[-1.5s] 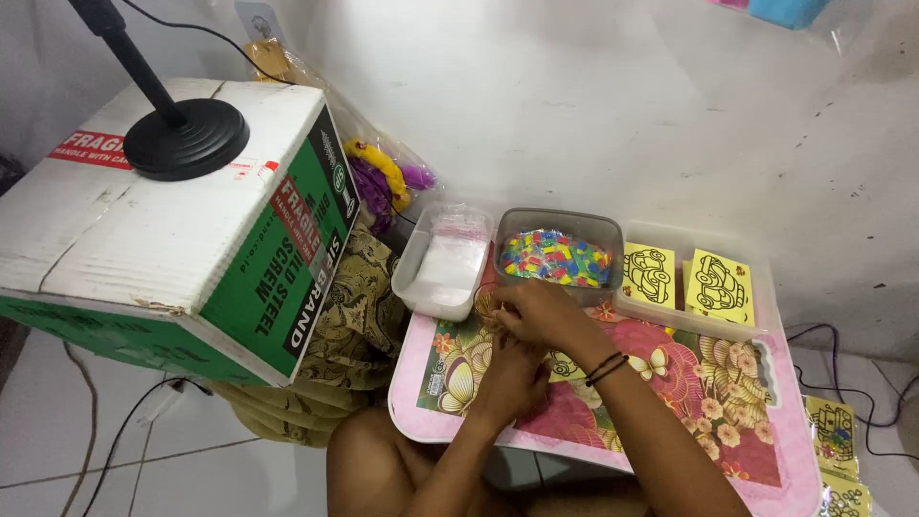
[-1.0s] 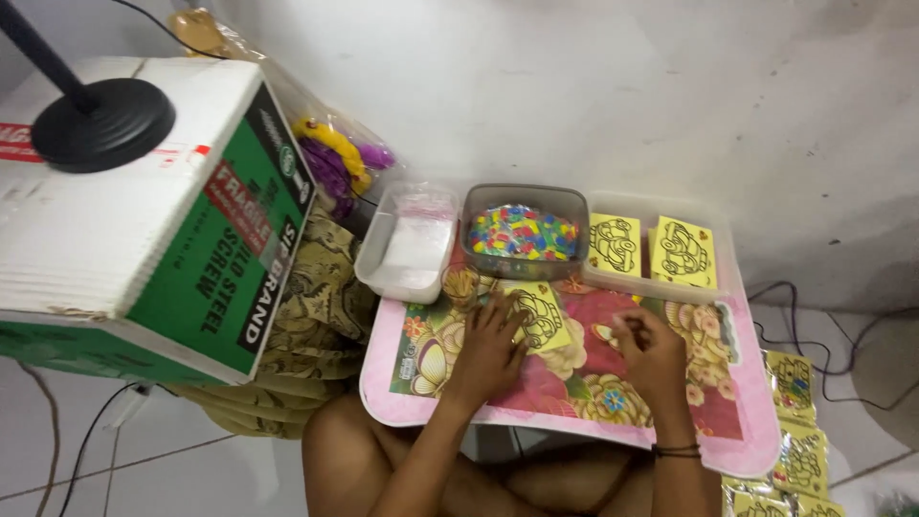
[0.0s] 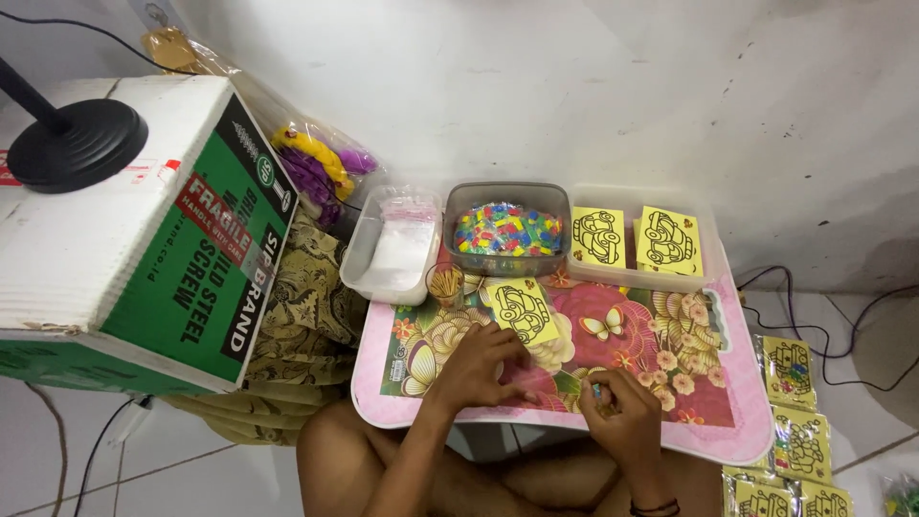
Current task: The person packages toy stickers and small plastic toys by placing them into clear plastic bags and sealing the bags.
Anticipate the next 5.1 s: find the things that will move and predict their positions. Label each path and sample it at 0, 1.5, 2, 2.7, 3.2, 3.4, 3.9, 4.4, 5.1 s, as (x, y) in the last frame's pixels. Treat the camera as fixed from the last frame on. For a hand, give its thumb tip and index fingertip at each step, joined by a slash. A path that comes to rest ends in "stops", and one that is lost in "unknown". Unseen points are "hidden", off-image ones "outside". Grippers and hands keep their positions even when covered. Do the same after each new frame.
wooden toothpick: (573, 376) (543, 367) (536, 366) (526, 363) hidden hidden hidden hidden hidden
left hand: (534, 403)/(523, 367) (522, 366)/(518, 360) (518, 371)/(522, 360) (493, 333)/(499, 320) (499, 342)/(507, 330) (497, 340)/(506, 329) (496, 340)/(506, 321) (499, 335)/(496, 314) (494, 335)/(500, 315)
right hand: (588, 386)/(588, 386) (560, 380)/(562, 377) (553, 383)/(555, 386) (538, 373)/(544, 380) (527, 363)/(531, 367) (526, 365)/(523, 359) (526, 377)/(529, 366) (510, 373)/(518, 337) (516, 385)/(513, 334)

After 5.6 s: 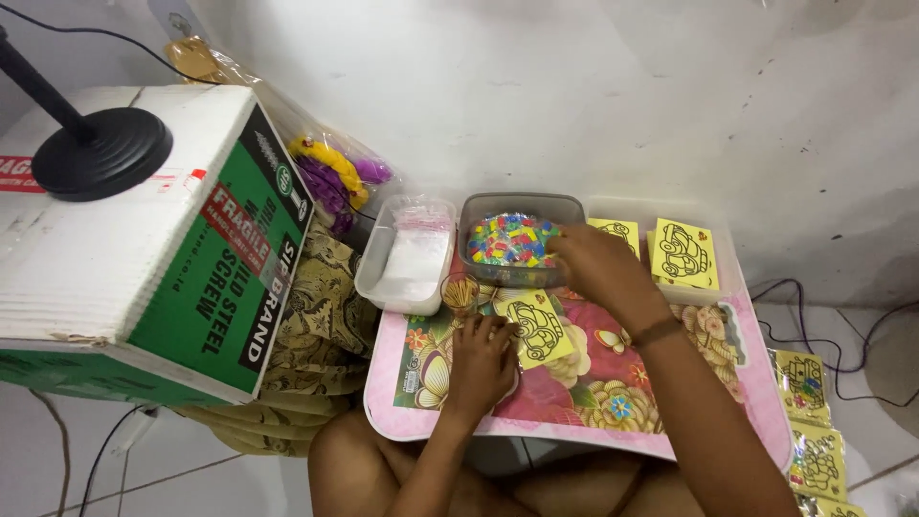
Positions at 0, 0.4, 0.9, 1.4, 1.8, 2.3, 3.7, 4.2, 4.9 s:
small clear sachet of multicolored pieces: hidden hidden (561, 229) (594, 363) (597, 383) (561, 366) (553, 357) (550, 350) (543, 341)
left hand: (515, 349)/(520, 330) (513, 347)/(520, 328) (535, 365)/(535, 357) (545, 393)/(544, 381) (537, 373)/(535, 367) (538, 370)/(536, 364) (537, 378)/(541, 372) (516, 357)/(517, 324) (521, 358)/(532, 336)
right hand: (562, 265)/(551, 255) (502, 247)/(515, 241) (554, 240)/(562, 216) (599, 369)/(593, 359) (602, 387)/(599, 382) (576, 384)/(569, 375) (569, 373)/(568, 371) (555, 388)/(560, 367) (556, 389)/(560, 364)

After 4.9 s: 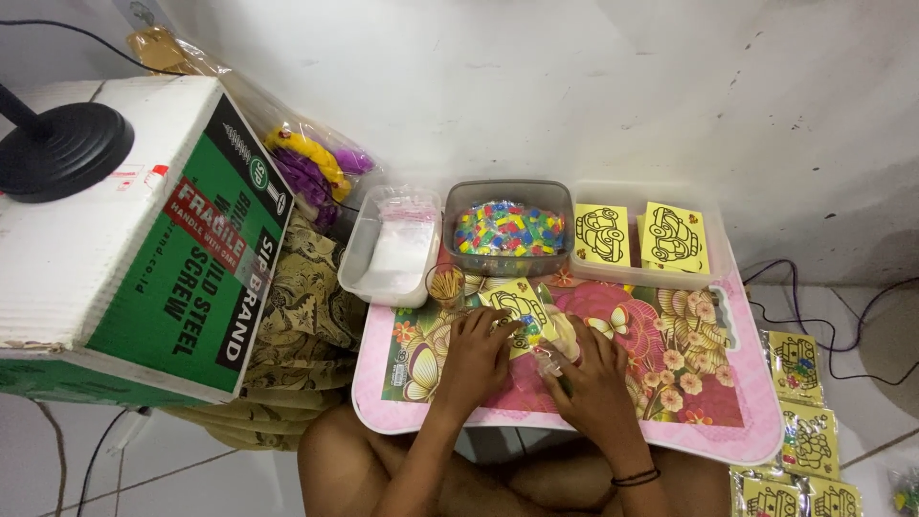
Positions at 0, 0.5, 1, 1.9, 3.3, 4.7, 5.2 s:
yellow car picture card in a clear bag: (517, 316) (519, 316) (522, 317) (528, 323) (525, 355) (543, 383) (543, 382)
small clear sachet of multicolored pieces: (531, 327) (528, 315) (528, 317) (532, 320) (523, 345) hidden hidden
left hand: (508, 345)/(520, 323) (510, 343)/(517, 311) (510, 345)/(517, 311) (506, 348)/(523, 319) (488, 326)/(501, 314) (516, 345)/(510, 321) (530, 372)/(518, 342)
right hand: (545, 375)/(549, 350) (546, 376)/(538, 332) (545, 378)/(536, 331) (596, 354)/(588, 360) (561, 385)/(557, 377) (564, 347)/(559, 327) (565, 348)/(561, 344)

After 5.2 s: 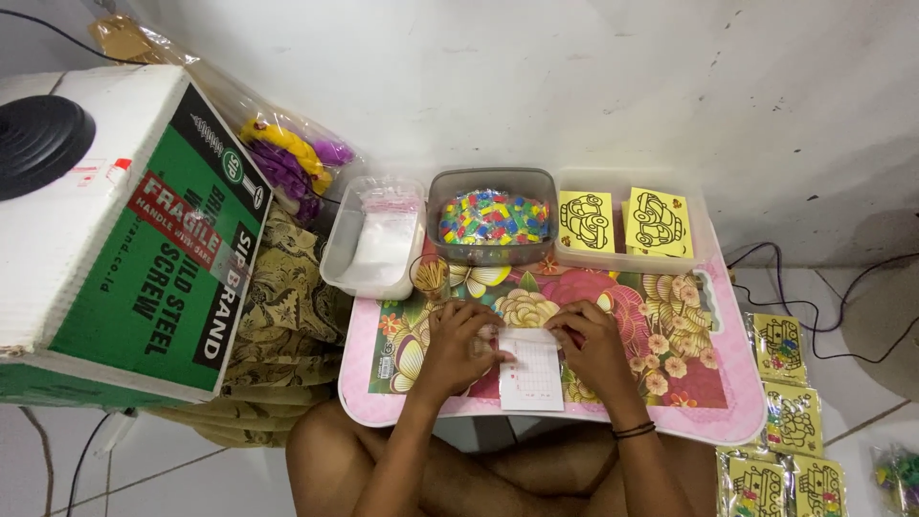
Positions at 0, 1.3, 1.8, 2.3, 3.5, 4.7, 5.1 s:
yellow car picture card in a clear bag: (530, 369) (526, 364) (522, 364) (529, 365) (521, 370) (514, 366) (509, 355)
left hand: (516, 360)/(504, 330) (513, 363)/(517, 342) (516, 363)/(518, 343) (517, 364)/(517, 343) (503, 367)/(519, 351) (486, 336)/(484, 314) (477, 327)/(475, 308)
right hand: (552, 335)/(547, 331) (542, 368)/(538, 349) (523, 354)/(522, 319) (552, 352)/(547, 328) (530, 334)/(533, 317) (524, 334)/(537, 305) (527, 352)/(531, 316)

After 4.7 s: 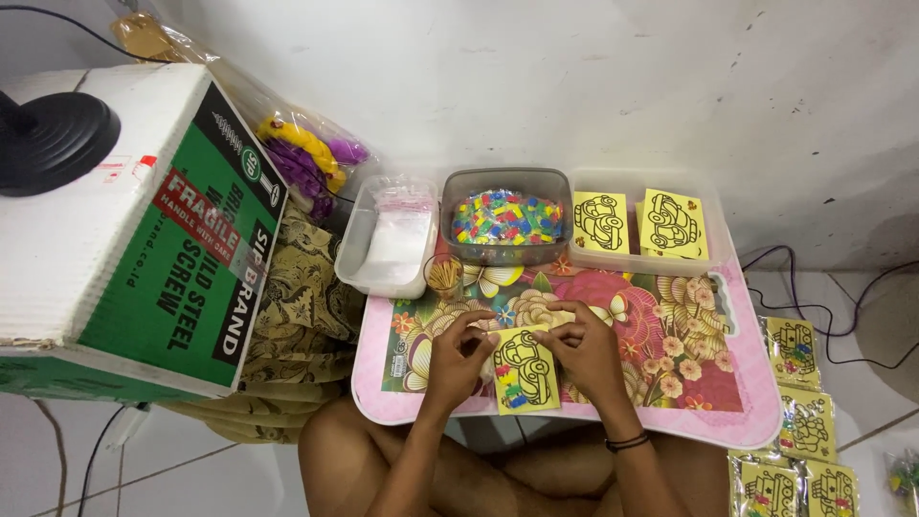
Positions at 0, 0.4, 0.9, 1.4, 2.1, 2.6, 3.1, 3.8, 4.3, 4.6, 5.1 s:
yellow car picture card in a clear bag: (524, 369) (519, 357) (602, 343) (732, 358) (753, 473) (740, 457) (742, 457) (747, 469) (747, 469) (747, 469) (742, 456)
small clear sachet of multicolored pieces: (510, 385) (506, 376) (589, 354) (727, 369) hidden hidden hidden hidden hidden hidden hidden
left hand: (497, 338)/(495, 316) (488, 329)/(486, 310) (502, 341)/(504, 334) (501, 343)/(501, 336) (490, 343)/(487, 337) stops
right hand: (535, 337)/(548, 308) (537, 355)/(542, 319) (633, 348)/(626, 337) (780, 375)/(764, 356) (808, 486)/(785, 467) (725, 474)/(740, 449) (728, 472)/(766, 450) outside outside outside (708, 493)/(745, 436)

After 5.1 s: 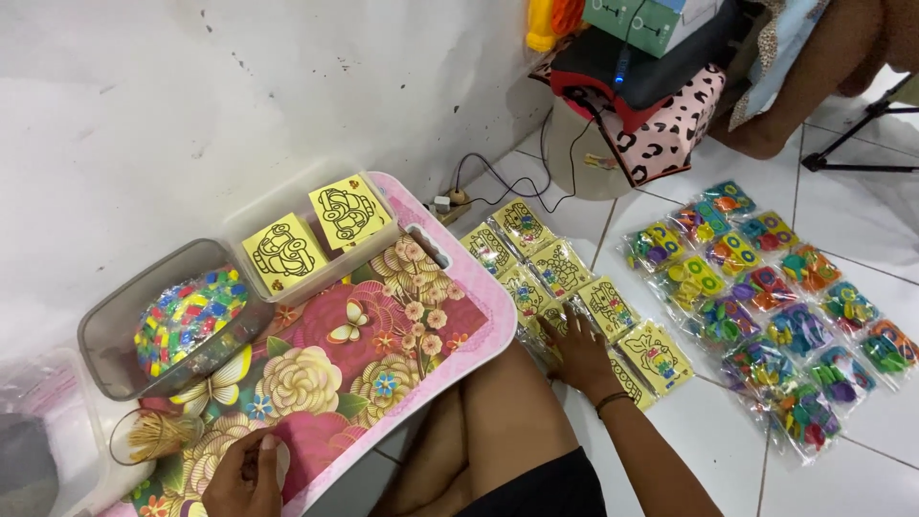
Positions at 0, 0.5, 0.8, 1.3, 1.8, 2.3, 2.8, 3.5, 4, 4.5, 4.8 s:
right hand: (550, 377)/(541, 316) (547, 356)/(557, 318) (549, 344)/(558, 322) (564, 316)/(593, 295) (584, 320)/(611, 276) (559, 321)/(587, 278) (590, 308)/(612, 282) (650, 341)/(664, 336) (574, 344)/(588, 310) (555, 340)/(551, 303) (533, 353)/(555, 300)

